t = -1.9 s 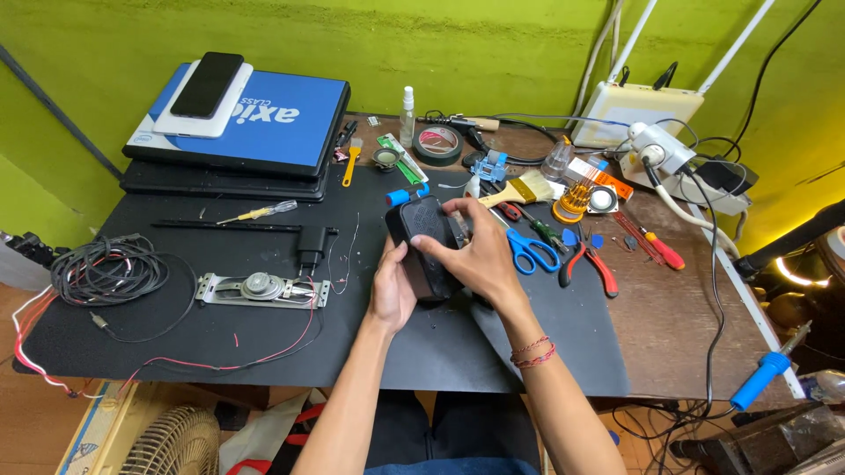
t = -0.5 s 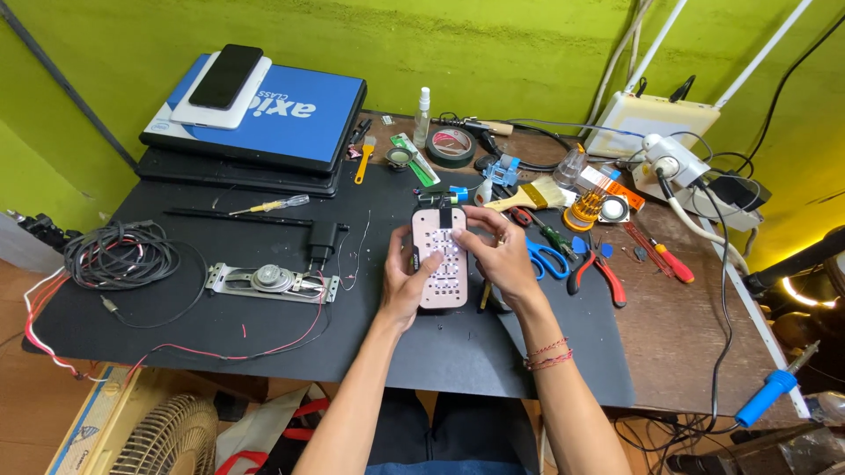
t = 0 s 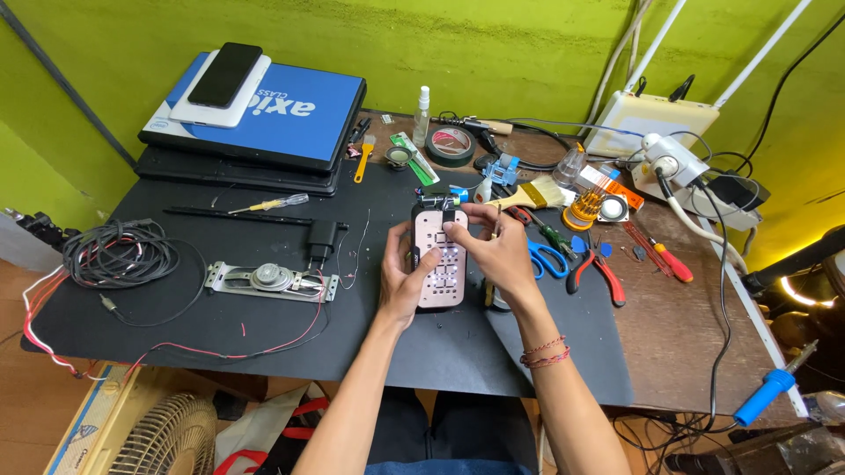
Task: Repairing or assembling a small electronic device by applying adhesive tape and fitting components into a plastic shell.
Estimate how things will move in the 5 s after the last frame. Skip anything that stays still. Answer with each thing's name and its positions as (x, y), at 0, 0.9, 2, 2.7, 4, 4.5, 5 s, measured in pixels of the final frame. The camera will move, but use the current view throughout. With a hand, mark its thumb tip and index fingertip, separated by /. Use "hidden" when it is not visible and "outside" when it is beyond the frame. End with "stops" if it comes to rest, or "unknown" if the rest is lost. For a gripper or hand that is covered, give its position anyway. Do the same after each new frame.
yellow utility knife: (490, 289) (495, 230) (514, 229) (525, 229) (520, 247) (498, 253) (498, 253)
right hand: (448, 226)/(462, 210) (471, 218)/(464, 214) (480, 222)/(466, 223) (489, 222)/(475, 221) (453, 225)/(462, 221) (450, 230)/(450, 224) (451, 233)/(450, 222)

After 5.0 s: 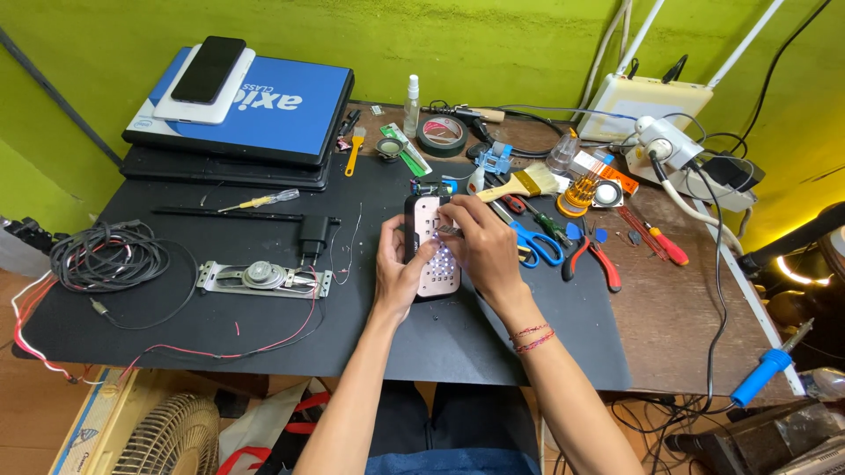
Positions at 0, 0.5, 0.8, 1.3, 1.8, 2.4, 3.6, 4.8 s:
yellow utility knife: (491, 243) (492, 241) (492, 239) (489, 243) (495, 236) (480, 243) (472, 249) (471, 246)

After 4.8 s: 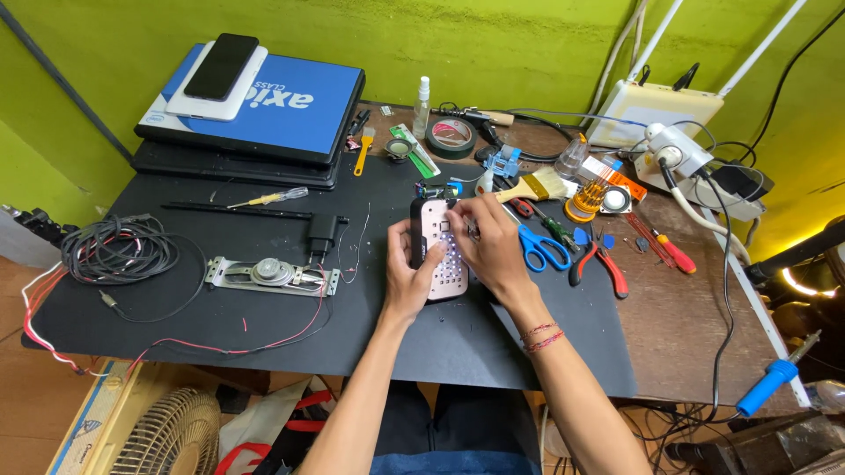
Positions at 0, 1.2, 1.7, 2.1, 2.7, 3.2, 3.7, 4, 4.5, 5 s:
black speaker device with pink display panel: (440, 248) (455, 258) (465, 253) (466, 248) (480, 233) (485, 223) (475, 184) stops
yellow utility knife: (481, 248) (546, 284) (567, 294) (580, 291) (578, 280) (556, 253) (537, 255) (534, 240) (530, 239) (506, 236)
left hand: (447, 242)/(422, 221) (457, 261)/(420, 256) (473, 263)/(430, 268) (472, 259)/(430, 254) (485, 255)/(444, 217) (482, 243)/(460, 227) (470, 233)/(468, 228) (469, 227)/(471, 222) (478, 239)/(479, 231) (468, 262)/(475, 254)
right hand: (449, 212)/(454, 215) (513, 240)/(503, 223) (521, 252)/(525, 237) (556, 256)/(537, 235) (570, 247)/(587, 217) (548, 242)/(548, 233) (529, 242)/(533, 263) (526, 231)/(538, 263) (530, 234)/(533, 253) (508, 247)/(499, 230)

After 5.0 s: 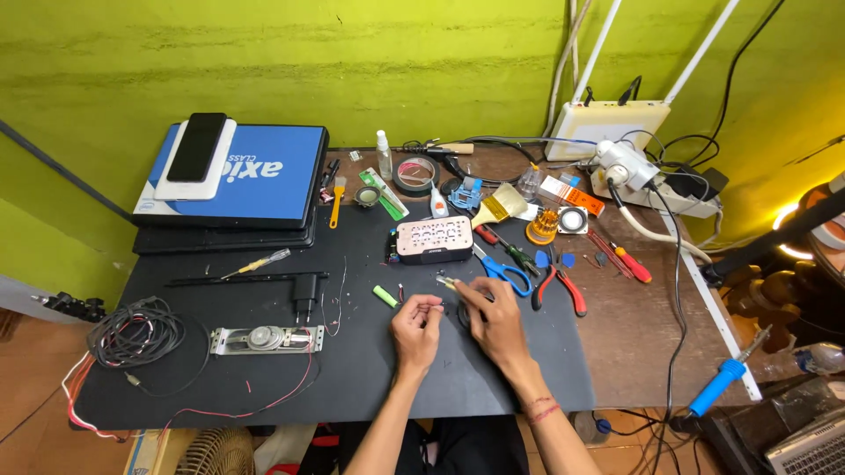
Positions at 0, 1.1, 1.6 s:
yellow utility knife: (462, 290) (478, 310) (478, 310)
left hand: (437, 310)/(442, 303) (422, 346)/(420, 332) (421, 348)/(419, 336)
right hand: (466, 298)/(454, 286) (437, 350)/(426, 344) (437, 352)/(427, 344)

